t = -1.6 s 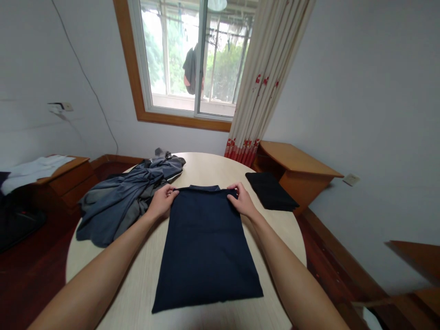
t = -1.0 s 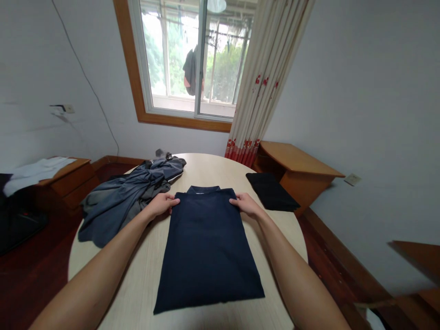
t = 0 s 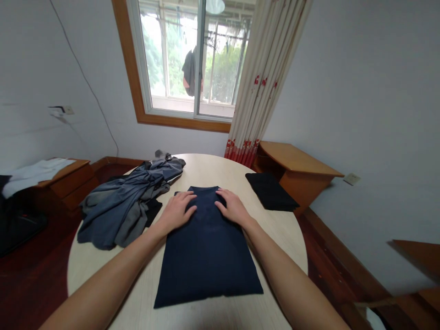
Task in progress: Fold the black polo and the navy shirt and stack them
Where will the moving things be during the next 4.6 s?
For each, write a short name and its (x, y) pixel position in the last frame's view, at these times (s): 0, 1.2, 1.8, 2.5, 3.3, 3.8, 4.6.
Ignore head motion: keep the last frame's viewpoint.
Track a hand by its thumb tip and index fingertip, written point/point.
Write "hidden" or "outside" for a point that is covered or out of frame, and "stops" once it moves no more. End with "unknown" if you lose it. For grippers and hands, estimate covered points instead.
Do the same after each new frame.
black polo shirt: (207, 241) (206, 247) (206, 246) (207, 240) (206, 239) (206, 235) (207, 208)
left hand: (194, 206)/(196, 197) (172, 222)/(175, 215) (178, 218)/(178, 215) (179, 200)/(180, 193) (184, 202)/(179, 193) (180, 213)/(182, 206) (206, 222)/(206, 208)
right hand: (217, 202)/(215, 192) (235, 222)/(226, 212) (230, 216)/(232, 211) (227, 200)/(224, 194) (223, 199)/(229, 193) (232, 206)/(231, 197) (207, 206)/(209, 198)

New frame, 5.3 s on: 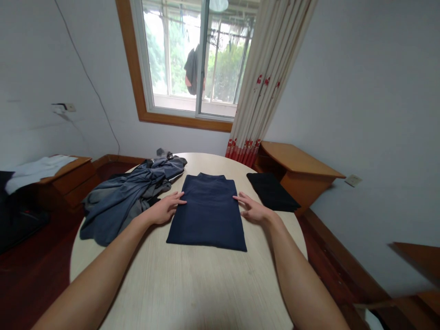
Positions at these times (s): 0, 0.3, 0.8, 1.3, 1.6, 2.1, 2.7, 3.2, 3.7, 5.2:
black polo shirt: (208, 209) (208, 210) (205, 194) (204, 197) (203, 198) (207, 214) (207, 213) (211, 226) (210, 224) (205, 214)
left hand: (178, 210)/(187, 204) (183, 213)/(190, 208) (183, 193)/(180, 190) (184, 206)/(180, 200) (183, 210)/(177, 203) (187, 212)/(172, 220) (187, 209)/(171, 217) (183, 205)/(172, 217) (186, 204)/(178, 208) (201, 214)/(198, 201)
right hand: (242, 213)/(233, 198) (238, 220)/(226, 208) (231, 192)/(231, 193) (231, 197)/(232, 195) (230, 200)/(233, 204) (232, 208)/(242, 211) (231, 209)/(239, 207) (230, 198)/(236, 207) (230, 194)/(231, 199) (208, 205)/(209, 195)

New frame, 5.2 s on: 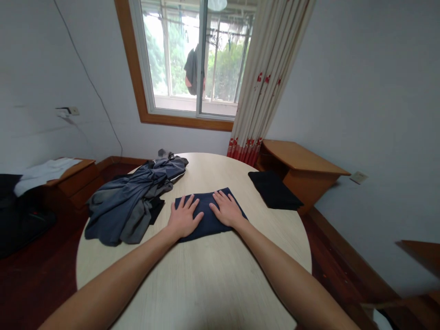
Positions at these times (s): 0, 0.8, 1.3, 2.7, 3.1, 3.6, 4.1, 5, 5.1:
black polo shirt: (207, 214) (209, 211) (209, 208) (211, 193) (213, 207) (213, 207) (218, 227) stops
left hand: (202, 213)/(199, 200) (206, 217)/(203, 202) (185, 220)/(176, 205) (184, 211)/(182, 207) (189, 215)/(178, 220) (191, 207)/(180, 218) (186, 213)/(175, 224) (185, 208)/(187, 206) (186, 208)/(188, 205)
right hand: (209, 204)/(211, 195) (215, 200)/(216, 192) (237, 212)/(247, 214) (244, 198)/(246, 201) (244, 204)/(251, 209) (237, 199)/(243, 204) (241, 205)/(251, 214) (236, 195)/(232, 196) (236, 195)/(232, 196)

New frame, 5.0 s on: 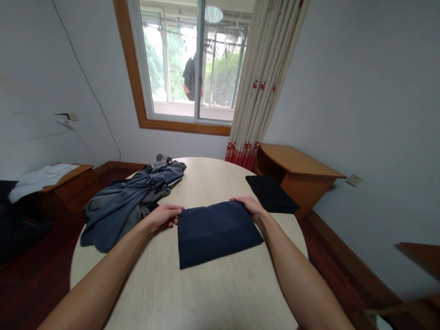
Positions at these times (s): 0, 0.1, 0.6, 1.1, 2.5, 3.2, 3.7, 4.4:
black polo shirt: (216, 232) (216, 231) (216, 229) (215, 227) (213, 224) (211, 224) (211, 228) (207, 238)
left hand: (183, 213)/(185, 210) (184, 213)/(186, 209) (185, 210)/(185, 205) (185, 208)/(183, 205) (209, 226)/(208, 211) (205, 225)/(200, 207) (186, 219)/(184, 201) (195, 206)/(195, 209)
right hand: (234, 199)/(230, 200) (234, 199)/(230, 200) (234, 200)/(232, 196) (234, 200)/(233, 196) (206, 213)/(205, 203) (226, 200)/(223, 194) (222, 214)/(234, 220) (217, 214)/(221, 216)

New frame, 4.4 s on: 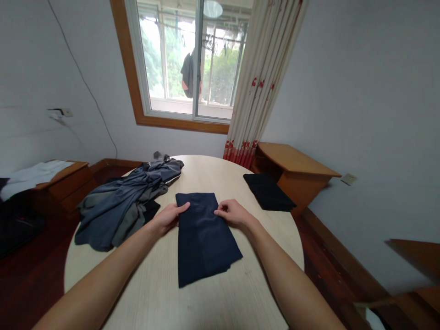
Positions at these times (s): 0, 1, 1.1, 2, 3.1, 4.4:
black polo shirt: (204, 236) (272, 187) (282, 179) (271, 190) stops
navy shirt with white trim: (124, 200) (124, 200) (124, 200) (124, 200) (125, 199) (144, 212)
left hand: (192, 204)/(192, 207) (200, 209)/(202, 211) (199, 209)/(202, 212) (201, 213)/(203, 216) (144, 188)/(143, 190) (197, 217)/(203, 205)
right hand: (214, 211)/(218, 214) (282, 158)/(282, 160) (289, 150)/(286, 152) (254, 185)/(262, 183) (220, 204)/(220, 198) (207, 205)/(203, 198)

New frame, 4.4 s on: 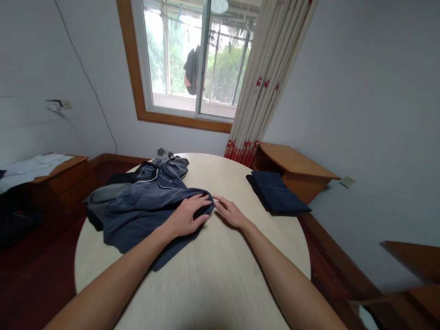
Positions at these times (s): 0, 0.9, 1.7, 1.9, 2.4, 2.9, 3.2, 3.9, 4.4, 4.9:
navy shirt with white trim: (155, 209) (215, 204) (217, 215) (215, 214) (196, 241) (198, 263) (196, 260) (198, 260) (201, 249) (212, 205)
left hand: (207, 216)/(213, 204) (199, 206)/(199, 193) (200, 207)/(200, 211) (172, 181)/(172, 186) (193, 203)/(184, 187) (206, 228)/(198, 224) (178, 193)/(172, 196) (194, 223)/(196, 208) (181, 199)/(178, 200) (166, 145)/(166, 145)
right hand: (215, 203)/(211, 197) (261, 185)/(258, 185) (245, 186)/(244, 200) (252, 183)/(251, 198) (204, 235)/(202, 243) (235, 201)/(234, 189) (241, 194)/(239, 192) (252, 185)/(254, 191) (274, 179)/(272, 186) (292, 141)/(293, 142)

